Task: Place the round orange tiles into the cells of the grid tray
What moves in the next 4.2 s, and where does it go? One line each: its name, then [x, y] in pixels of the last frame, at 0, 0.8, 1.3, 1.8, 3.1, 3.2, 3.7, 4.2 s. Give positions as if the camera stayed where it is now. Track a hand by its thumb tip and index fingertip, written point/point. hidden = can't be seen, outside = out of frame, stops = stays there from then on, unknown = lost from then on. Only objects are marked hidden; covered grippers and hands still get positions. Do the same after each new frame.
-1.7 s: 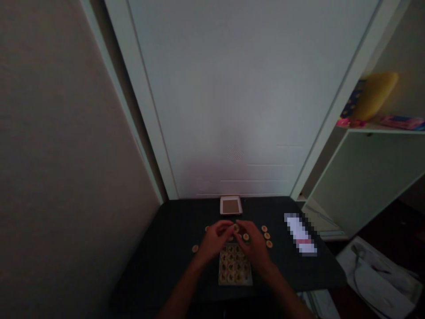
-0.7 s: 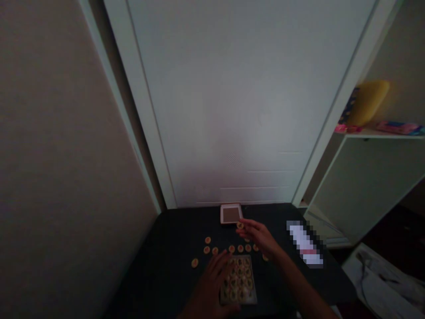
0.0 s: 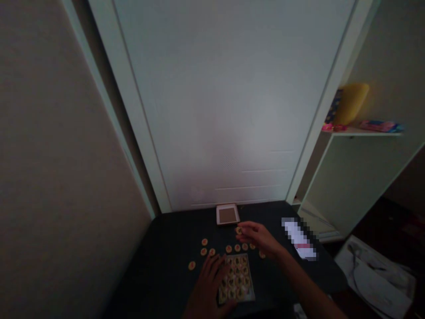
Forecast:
round orange tile: [239, 230] [240, 249] [237, 251] [237, 249] [240, 248] [240, 248] [239, 253] [240, 253]
left hand: [231, 303]/[230, 266] [232, 299]/[229, 266] [232, 265]/[234, 253] [237, 255]/[237, 246] [241, 252]/[242, 246] [241, 252]/[242, 246] [241, 257]/[241, 250] [242, 256]/[240, 255]
right hand: [243, 230]/[238, 226] [247, 250]/[240, 242] [245, 255]/[236, 246] [244, 253]/[238, 245] [240, 250]/[240, 244] [241, 249]/[241, 244] [242, 251]/[241, 250] [242, 258]/[239, 253]

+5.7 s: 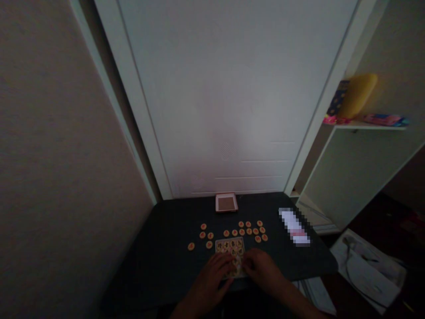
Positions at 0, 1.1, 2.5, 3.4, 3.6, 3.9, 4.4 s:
left hand: [230, 282]/[240, 271] [233, 277]/[241, 263] [215, 273]/[233, 263] [210, 263]/[221, 257] [209, 261]/[216, 256] stops
right hand: [247, 267]/[244, 268] [248, 268]/[242, 260] [240, 263]/[230, 260] [263, 256]/[252, 243] [267, 255]/[257, 241] [263, 255]/[256, 245] [257, 253]/[256, 247]

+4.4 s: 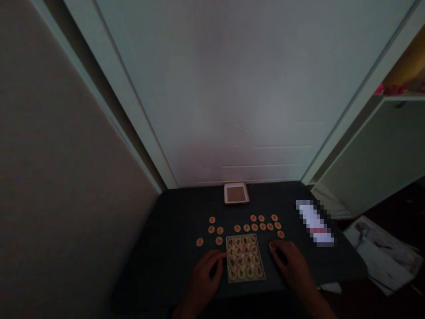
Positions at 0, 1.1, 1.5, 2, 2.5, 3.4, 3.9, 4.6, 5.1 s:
round orange tile: [272, 245] [243, 231] [238, 201] [231, 180] [231, 181] [238, 182] [262, 231] [239, 246] [236, 243]
left hand: [222, 262]/[229, 258] [244, 231]/[245, 229] [239, 205]/[238, 201] [232, 181]/[232, 177] [231, 179]/[232, 179] [234, 182]/[236, 181] [241, 211]/[245, 207] [230, 258]/[233, 250] [230, 259]/[234, 257]
right hand: [274, 253]/[272, 246] [245, 236]/[240, 226] [239, 207]/[236, 202] [234, 178]/[232, 178] [231, 181]/[231, 179] [238, 180]/[236, 180] [264, 229]/[261, 229] [238, 248]/[238, 248] [237, 242]/[232, 242]

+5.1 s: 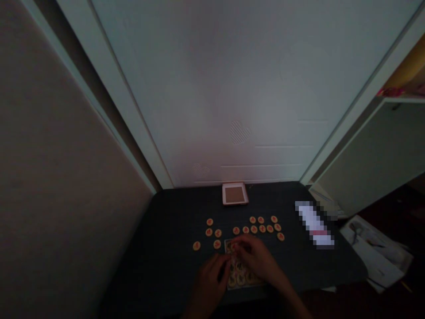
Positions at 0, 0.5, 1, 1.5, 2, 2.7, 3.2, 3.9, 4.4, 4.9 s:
right hand: [236, 246]/[231, 245] [238, 245]/[233, 245] [232, 244]/[228, 244] [233, 246]/[230, 246] [239, 260]/[228, 249] [241, 260]/[229, 249] [240, 258]/[229, 247] [236, 255]/[228, 246] [233, 251]/[228, 248] [235, 252]/[229, 247]

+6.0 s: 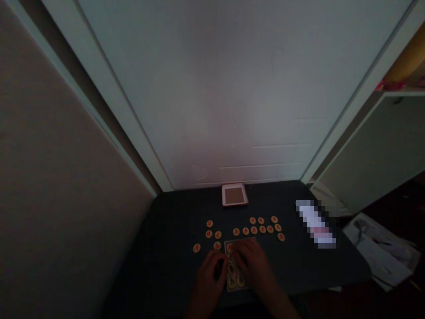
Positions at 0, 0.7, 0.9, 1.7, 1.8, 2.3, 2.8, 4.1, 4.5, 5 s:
round orange tile: [218, 235] [218, 235] [219, 235] [224, 224] [228, 225] [254, 249] [254, 253] [264, 242] [267, 244] [267, 247]
left hand: [227, 262]/[229, 261] [213, 238]/[215, 233] [218, 237]/[221, 236] [225, 227]/[228, 221] [230, 229]/[233, 223] [259, 255]/[257, 249] [255, 259]/[257, 248] [230, 273]/[233, 272] [230, 270]/[231, 270] [227, 268]/[231, 267]
right hand: [237, 253]/[231, 249] [279, 254]/[275, 247] [278, 255]/[274, 250] [278, 255]/[273, 251] [278, 255]/[273, 251] [274, 255]/[268, 251] [259, 260]/[255, 252] [269, 244]/[264, 238] [268, 248]/[267, 243] [267, 253]/[267, 246]

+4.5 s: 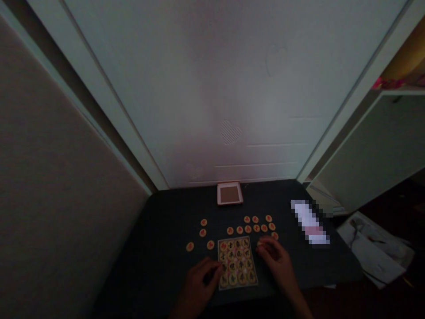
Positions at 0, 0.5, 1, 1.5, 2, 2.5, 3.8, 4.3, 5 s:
round orange tile: [260, 244] [260, 247] [260, 248] [260, 246] [239, 246] [233, 243] stops
left hand: [222, 270]/[224, 269] [219, 267]/[223, 266] [222, 271]/[229, 253] [221, 272]/[226, 252] [221, 271]/[227, 252] [221, 271]/[227, 251] [223, 273]/[228, 252] [226, 271]/[230, 250] [226, 270]/[232, 248]
right hand: [260, 248]/[261, 242] [259, 252]/[260, 246] [258, 251]/[259, 245] [260, 248]/[260, 243] [239, 250]/[243, 245] [234, 245]/[233, 246] [239, 259]/[230, 254] [240, 260]/[230, 250] [242, 260]/[231, 250]

